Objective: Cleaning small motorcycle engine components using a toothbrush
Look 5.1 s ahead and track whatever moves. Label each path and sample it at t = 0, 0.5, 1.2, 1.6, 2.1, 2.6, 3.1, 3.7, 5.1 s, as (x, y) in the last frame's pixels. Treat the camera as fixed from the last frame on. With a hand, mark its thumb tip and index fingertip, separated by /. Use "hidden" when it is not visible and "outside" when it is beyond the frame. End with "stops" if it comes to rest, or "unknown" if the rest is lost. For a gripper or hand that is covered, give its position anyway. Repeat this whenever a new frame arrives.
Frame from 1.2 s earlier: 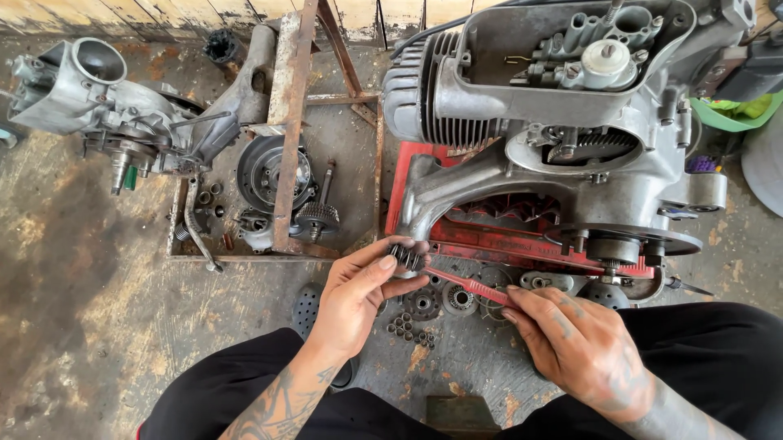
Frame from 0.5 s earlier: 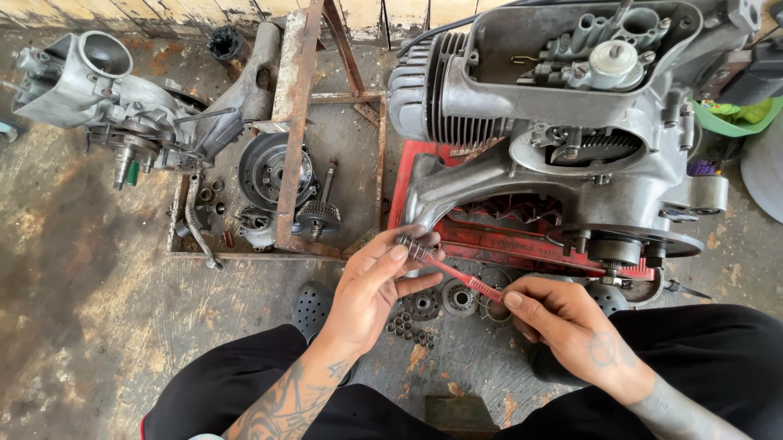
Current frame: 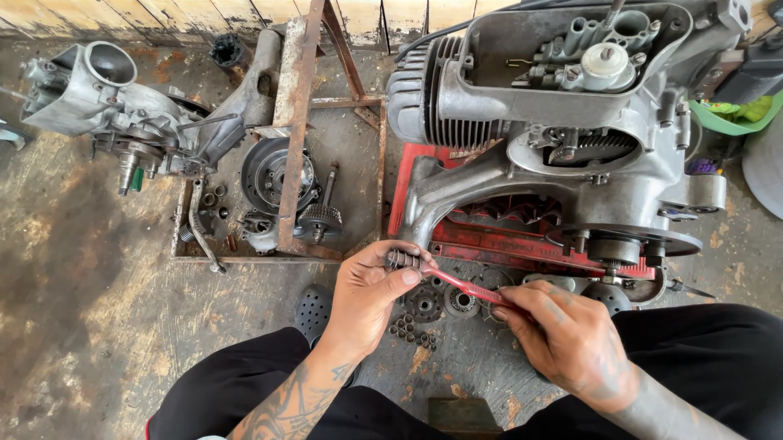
small metal coil spring: (405, 259) (409, 264) (412, 257) (412, 258) (413, 260) (419, 256) (414, 250) (417, 250) (426, 257)
left hand: (415, 279)/(417, 253) (418, 279)/(423, 254) (404, 274)/(411, 243) (406, 269)/(413, 230) (407, 266)/(418, 247) (418, 280)/(422, 238) (411, 265)/(421, 242) (414, 265)/(423, 250) (423, 283)/(434, 234)
right hand: (501, 313)/(508, 291) (503, 308)/(500, 335) (515, 308)/(511, 301) (505, 309)/(490, 323) (509, 310)/(499, 318) (512, 298)/(500, 314) (502, 309)/(506, 298) (497, 310)/(497, 333) (512, 307)/(500, 298)

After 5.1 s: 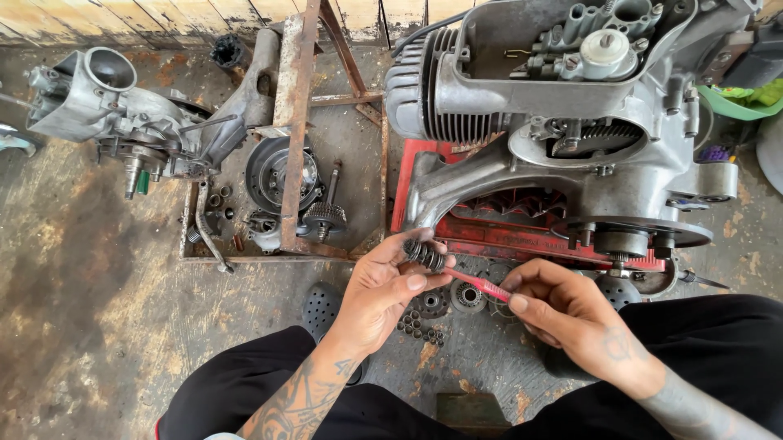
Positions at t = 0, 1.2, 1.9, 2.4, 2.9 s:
left hand: (422, 282)/(433, 232) (425, 265)/(431, 245) (419, 258)/(425, 237) stops
right hand: (515, 304)/(503, 296) (512, 306)/(516, 285) (515, 312)/(518, 286) (508, 300)/(501, 324) (504, 313)/(500, 294)

